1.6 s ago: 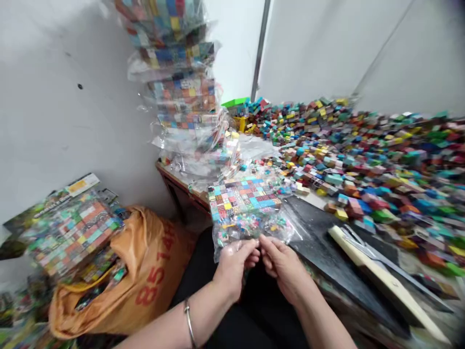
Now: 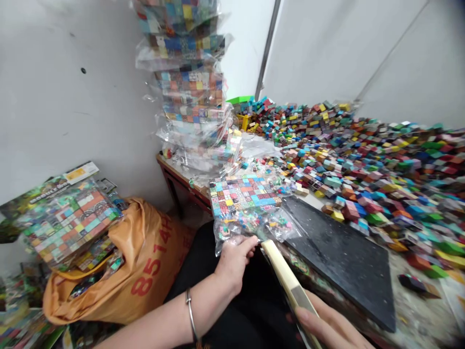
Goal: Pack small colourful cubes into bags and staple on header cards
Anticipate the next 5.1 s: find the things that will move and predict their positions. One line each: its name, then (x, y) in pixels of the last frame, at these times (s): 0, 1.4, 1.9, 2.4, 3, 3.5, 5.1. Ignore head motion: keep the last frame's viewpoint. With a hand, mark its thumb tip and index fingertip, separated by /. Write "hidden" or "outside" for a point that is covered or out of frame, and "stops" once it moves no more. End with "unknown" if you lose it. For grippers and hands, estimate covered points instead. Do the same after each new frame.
long cream stapler: hidden hidden hidden (286, 280) (279, 279) (281, 273) (360, 252)
left hand: (256, 237)/(255, 247) (254, 236)/(254, 247) (254, 236)/(254, 247) (255, 237)/(253, 248) (255, 237)/(253, 251) (254, 237)/(254, 250) (258, 238)/(259, 238)

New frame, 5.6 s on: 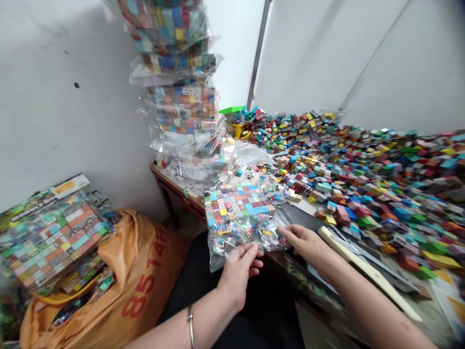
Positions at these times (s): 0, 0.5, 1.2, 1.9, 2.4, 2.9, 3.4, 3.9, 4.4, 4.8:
clear plastic bag of colourful cubes: (243, 220) (243, 221) (243, 217) (245, 210) (243, 211) (244, 212) (242, 208) (239, 222) (249, 308) (273, 307)
left hand: (258, 246)/(260, 247) (284, 244)/(287, 247) (295, 268)/(302, 273) (232, 226)/(229, 207) (232, 227)/(231, 208) (226, 228)/(223, 210) (226, 251)/(236, 236) (178, 222)/(192, 201) (194, 256)/(206, 245) (229, 285)/(238, 264)
right hand: (278, 226)/(280, 238) (283, 235)/(280, 230) (278, 226)/(283, 223) (275, 214)/(281, 219) (276, 218)/(280, 214) (277, 213)/(281, 223) (278, 210)/(285, 224) (304, 212)/(327, 233) (350, 290)/(351, 309) unknown

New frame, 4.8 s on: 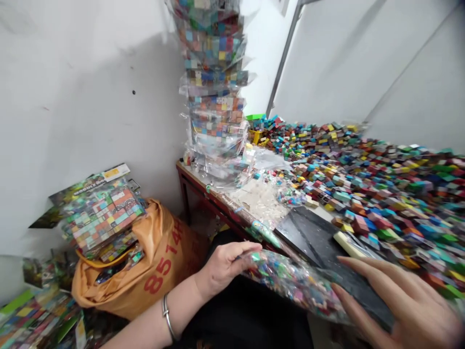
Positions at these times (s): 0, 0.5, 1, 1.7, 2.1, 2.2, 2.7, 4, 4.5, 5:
clear plastic bag of colourful cubes: (292, 279) (260, 255) (304, 284) (289, 279) (283, 281) (282, 279) (272, 262) (267, 250) (273, 250) (273, 244)
left hand: (254, 259)/(261, 246) (251, 268)/(255, 242) (243, 263)/(258, 255) (245, 256)/(257, 256) (244, 252)/(257, 257) (244, 248)/(255, 254) (248, 212)/(253, 221) (280, 212)/(277, 216) (269, 195)/(269, 201) (254, 199)/(254, 195)

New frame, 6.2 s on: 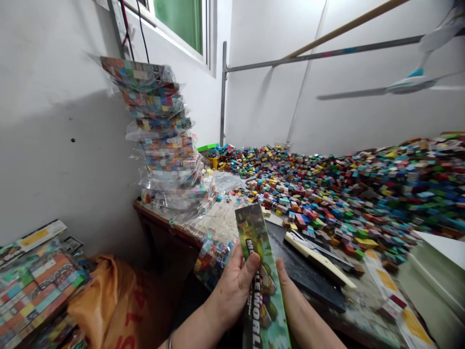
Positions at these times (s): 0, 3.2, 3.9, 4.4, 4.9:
clear plastic bag of colourful cubes: (213, 262) (229, 271) (221, 281) (208, 279) (211, 276)
green Module World header card: (262, 281) (297, 266) (242, 260) (232, 257) (230, 253)
left hand: (258, 255)/(258, 238) (214, 232)/(216, 232) (212, 234)/(216, 231) (204, 231)/(211, 229) (210, 231)/(209, 231)

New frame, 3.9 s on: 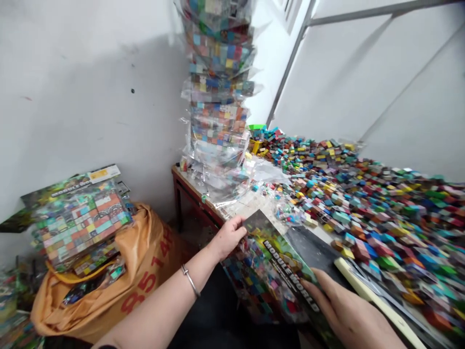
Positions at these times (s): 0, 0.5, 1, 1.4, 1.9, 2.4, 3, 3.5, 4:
clear plastic bag of colourful cubes: (256, 284) (243, 278) (246, 275) (252, 271) (255, 277) (260, 280) (256, 288) (267, 274) (273, 224)
green Module World header card: (285, 271) (275, 266) (272, 259) (278, 258) (280, 264) (272, 254) (271, 262) (344, 278) (315, 273)
left hand: (252, 228)/(256, 225) (246, 223)/(251, 222) (251, 224)/(248, 223) (253, 224)/(250, 212) (256, 231)/(256, 225) (253, 233)/(252, 223) (219, 248)/(222, 247) (237, 261)/(244, 249) (261, 205)/(260, 206)

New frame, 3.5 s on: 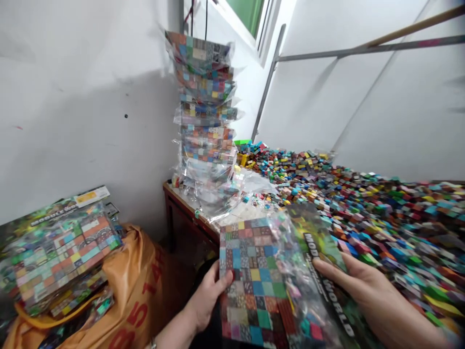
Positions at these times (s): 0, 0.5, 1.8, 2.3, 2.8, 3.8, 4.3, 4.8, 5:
clear plastic bag of colourful cubes: (262, 283) (264, 234) (257, 237) (258, 236) (257, 234) (253, 239) stops
green Module World header card: (325, 276) (306, 278) (299, 275) (299, 269) (300, 273) (291, 275) (288, 277) (283, 283) (302, 268)
left hand: (234, 274)/(240, 262) (252, 217)/(252, 218) (276, 278)/(278, 298) (274, 281)/(276, 299) (290, 290)/(287, 296) (278, 292)/(279, 295) (278, 287)/(278, 293) (264, 278)/(256, 310) (311, 295)/(298, 269)
right hand: (314, 259)/(308, 252) (305, 249)/(303, 248) (295, 254)/(297, 250) (297, 251)/(300, 247) (300, 250)/(298, 248) (300, 241)/(299, 239) (299, 244)/(294, 242) stops

